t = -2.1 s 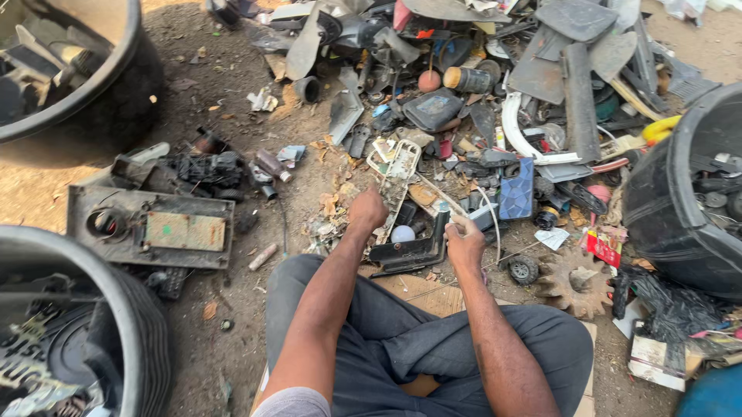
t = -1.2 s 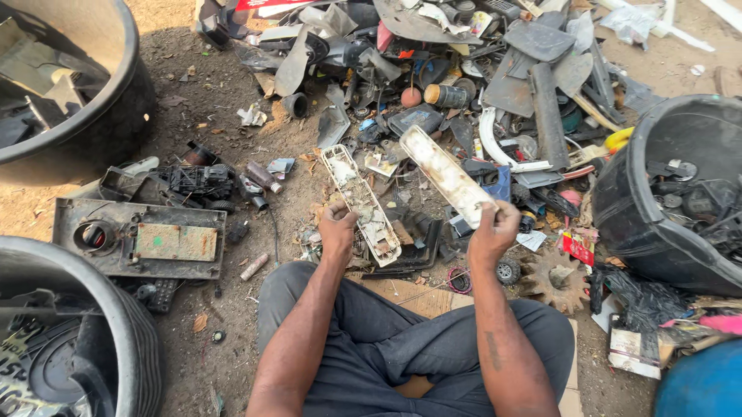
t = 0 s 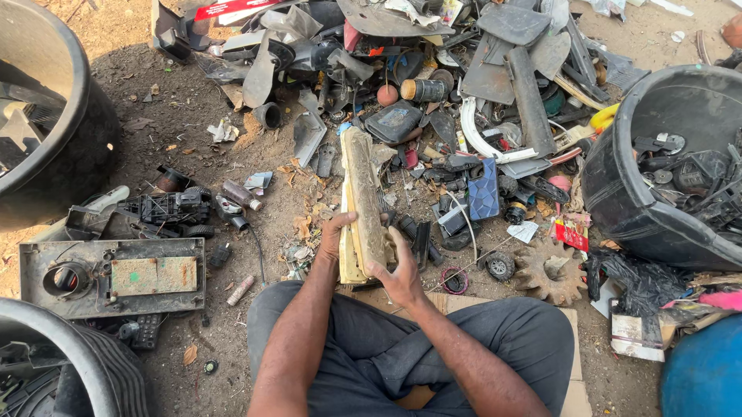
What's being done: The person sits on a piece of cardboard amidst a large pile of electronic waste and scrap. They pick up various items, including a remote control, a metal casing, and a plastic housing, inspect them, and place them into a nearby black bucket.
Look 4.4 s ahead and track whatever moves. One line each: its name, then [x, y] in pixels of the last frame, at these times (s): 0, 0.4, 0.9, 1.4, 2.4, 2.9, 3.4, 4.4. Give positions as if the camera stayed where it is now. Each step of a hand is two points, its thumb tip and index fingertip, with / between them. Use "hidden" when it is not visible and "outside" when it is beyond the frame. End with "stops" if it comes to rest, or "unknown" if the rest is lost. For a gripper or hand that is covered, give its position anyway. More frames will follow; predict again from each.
cream plastic housing with slots: [350, 232] [362, 221] [426, 216] hidden hidden hidden outside outside
long cream plastic cover: [364, 199] [375, 201] [408, 203] hidden hidden hidden outside outside
black rectangular plastic casing: [421, 243] [421, 243] [421, 243] [421, 243] outside outside stops
black cylindrical handle: [410, 228] [410, 228] [410, 228] [410, 228] [410, 228] [437, 221] [576, 272] hidden
black triangular plastic piece: hidden hidden hidden hidden [382, 219] [378, 205] [382, 203] [421, 239]
left hand: [355, 216]/[372, 203] [369, 218]/[362, 194] [382, 208]/[369, 194] [387, 245]/[380, 235] [368, 226]/[369, 212] [365, 214]/[372, 197] [369, 214]/[369, 197] [398, 251]/[397, 229]
right hand: [368, 266]/[387, 229] [380, 255]/[384, 230] [397, 256]/[390, 234] outside [592, 186]/[582, 184] [451, 229]/[455, 222] [574, 291]/[574, 291] [422, 258]/[427, 241]

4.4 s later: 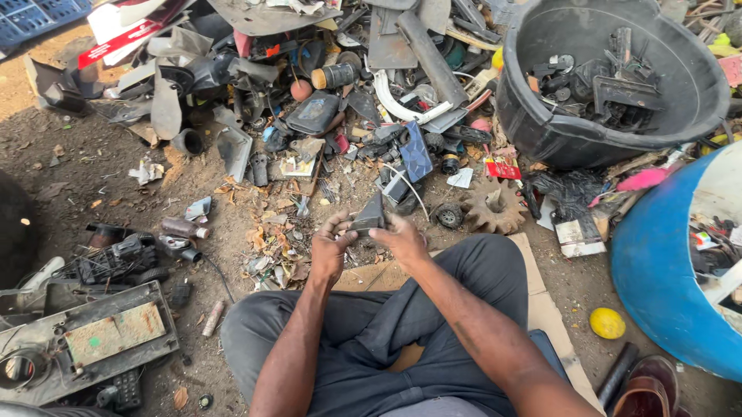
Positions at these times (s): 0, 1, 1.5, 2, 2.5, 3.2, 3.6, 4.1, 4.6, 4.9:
black triangular plastic piece: [370, 214] [490, 199] [572, 127] [492, 195] [420, 190] hidden hidden hidden hidden hidden
blue phone case: [415, 152] [415, 152] [415, 152] [415, 152] [415, 152] [419, 142] [436, 126] [637, 27] [636, 54] [636, 54]
black toy wheel with silver hub: [449, 217] [449, 217] [449, 217] [449, 217] [449, 217] [449, 217] [449, 217] [449, 217] [451, 186] [642, 74]
left hand: [352, 232]/[346, 212] [344, 223]/[334, 212] [349, 220]/[337, 211] [351, 221]/[340, 211] [349, 221]/[339, 210] [349, 222]/[339, 211] [346, 216]/[337, 208] [349, 220]/[340, 210] [351, 219]/[344, 209] [356, 218]/[351, 208]
right hand: [374, 231]/[376, 214] [502, 205]/[499, 196] [564, 152]/[569, 142] [501, 212]/[497, 203] [431, 189]/[428, 177] [427, 166]/[444, 148] [453, 143]/[451, 140] [495, 143]/[491, 138] [460, 180]/[462, 171] [491, 134]/[492, 127]

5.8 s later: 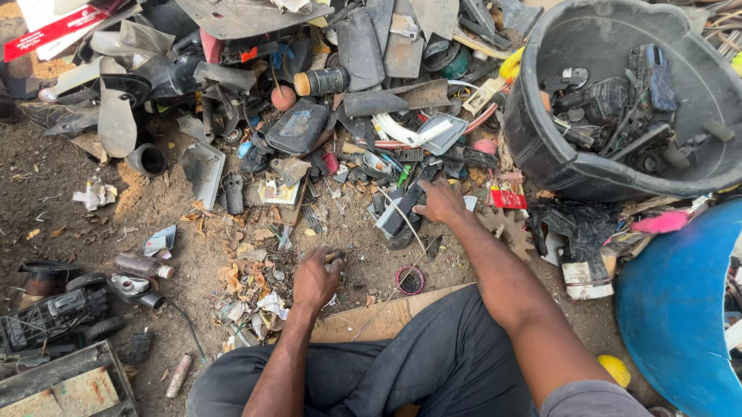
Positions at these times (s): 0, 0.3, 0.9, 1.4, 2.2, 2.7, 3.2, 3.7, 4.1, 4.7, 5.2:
white bulb dome: hidden hidden [331, 272] [373, 254] hidden hidden hidden hidden hidden hidden hidden
small brown flat piece: [333, 256] [331, 257] [321, 259] [313, 261] hidden hidden hidden hidden hidden hidden hidden
pink ring: [409, 280] [409, 280] [409, 280] [409, 280] [409, 280] [409, 280] [409, 280] [409, 280] [404, 280] [359, 272] [321, 265]
small black round cap: hidden hidden hidden hidden hidden hidden [417, 301] [417, 301] [404, 284] [357, 272] [346, 271]
left hand: [337, 262]/[330, 253] [333, 256]/[323, 245] [333, 277]/[328, 254] [307, 265]/[314, 264] [221, 292]/[217, 294] [207, 270]/[206, 269] [379, 302]/[372, 295] [257, 281]/[257, 277] [242, 288]/[230, 277] [344, 270]/[346, 267] [309, 263]/[310, 259]
right hand: [420, 209]/[424, 181] [416, 230]/[424, 209] [423, 229]/[426, 210] [385, 268]/[382, 239] [382, 266]/[380, 244] [365, 227]/[362, 207] outside [520, 311]/[535, 292] [395, 279]/[406, 266] [357, 272]/[347, 255] [345, 271]/[342, 247]

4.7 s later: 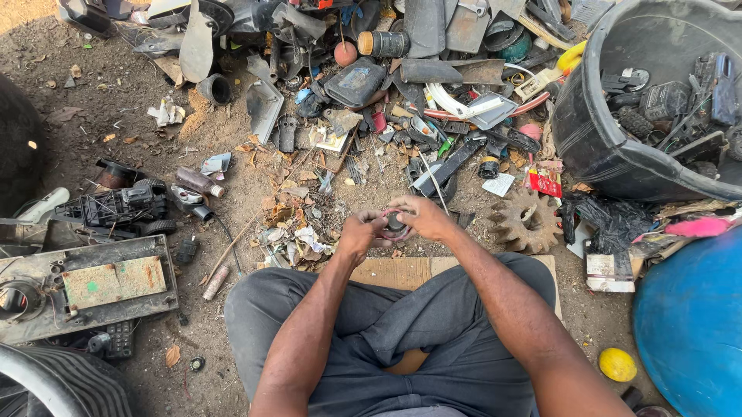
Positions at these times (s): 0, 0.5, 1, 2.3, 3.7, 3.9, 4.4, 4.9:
pink ring: [395, 225] [361, 213] [383, 218] hidden [416, 219] stops
curved white plastic strip: [434, 182] [434, 182] [434, 182] [434, 182] [434, 182] [434, 182] [439, 169] [469, 151]
left hand: [385, 217]/[386, 216] [353, 205]/[354, 203] [366, 206]/[366, 205] [393, 180]/[393, 170] [367, 204]/[356, 195] [380, 201]/[373, 191] [374, 199]/[365, 191] [400, 196]/[402, 191]
right hand: [396, 220]/[389, 204] [386, 218]/[385, 197] [390, 208]/[384, 199] [401, 188]/[400, 161] [513, 161]/[522, 140] outside [456, 166]/[445, 155] [449, 160]/[446, 157]

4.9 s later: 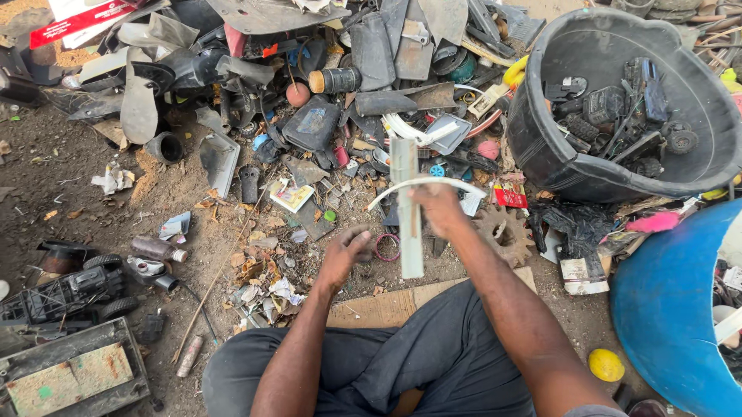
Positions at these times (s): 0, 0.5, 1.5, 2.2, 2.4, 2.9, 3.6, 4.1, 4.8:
long grey channel strip: [407, 208] [345, 241] [329, 225] [290, 208] [257, 198] [283, 188] [315, 203] [336, 226] [346, 234]
curved white plastic strip: [425, 181] [329, 215] [303, 226] [315, 212] stops
dark flat plastic shard: hidden hidden [324, 225] [299, 227] [278, 222] [292, 218] [323, 229] [345, 244] [351, 254]
short grey metal strip: hidden hidden [364, 214] [374, 225] [377, 229] [376, 205] [499, 234] [503, 239] hidden
left hand: [366, 235]/[367, 227] [344, 247]/[349, 238] [340, 230]/[336, 228] [316, 233]/[309, 228] [295, 229]/[277, 213] [309, 222]/[308, 217] [341, 238]/[334, 226] [355, 249]/[354, 246] [354, 260]/[358, 253]
right hand: [408, 192]/[405, 189] [405, 206]/[404, 207] [374, 228]/[373, 230] [384, 219]/[384, 215] [386, 209]/[381, 203] [376, 216]/[383, 211] [506, 249]/[512, 242] [513, 243]/[514, 228] [483, 238]/[484, 216]

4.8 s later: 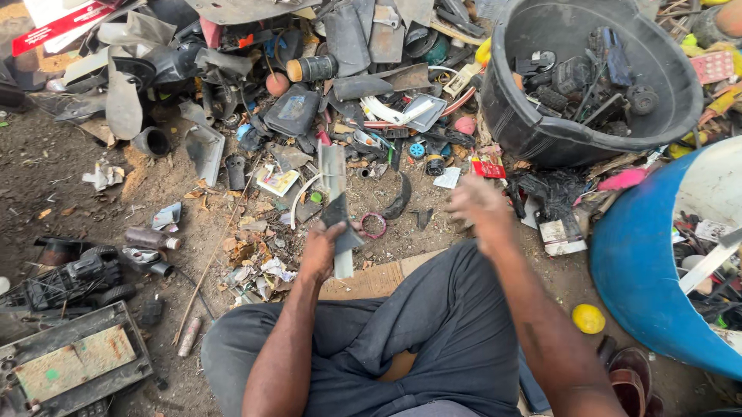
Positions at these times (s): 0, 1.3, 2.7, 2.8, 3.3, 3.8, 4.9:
long grey channel strip: [336, 208] [363, 204] hidden hidden hidden hidden hidden
curved white plastic strip: [301, 195] [301, 195] [301, 195] [301, 195] [301, 195] [311, 148] [353, 213]
dark flat plastic shard: [339, 220] [298, 222] hidden hidden hidden hidden hidden
dusty dark flat plastic plate: hidden hidden [290, 212] [290, 212] [301, 195] [313, 178] hidden
left hand: [341, 225]/[346, 220] [295, 219]/[296, 220] outside [184, 189]/[189, 191] [294, 208]/[282, 200] [273, 198]/[279, 193] [330, 219]/[332, 212]
right hand: [462, 199]/[464, 180] [376, 203]/[370, 204] [336, 227]/[336, 208] [333, 230]/[332, 216] [330, 233]/[329, 224] [350, 199]/[354, 190] [366, 221]/[363, 212]

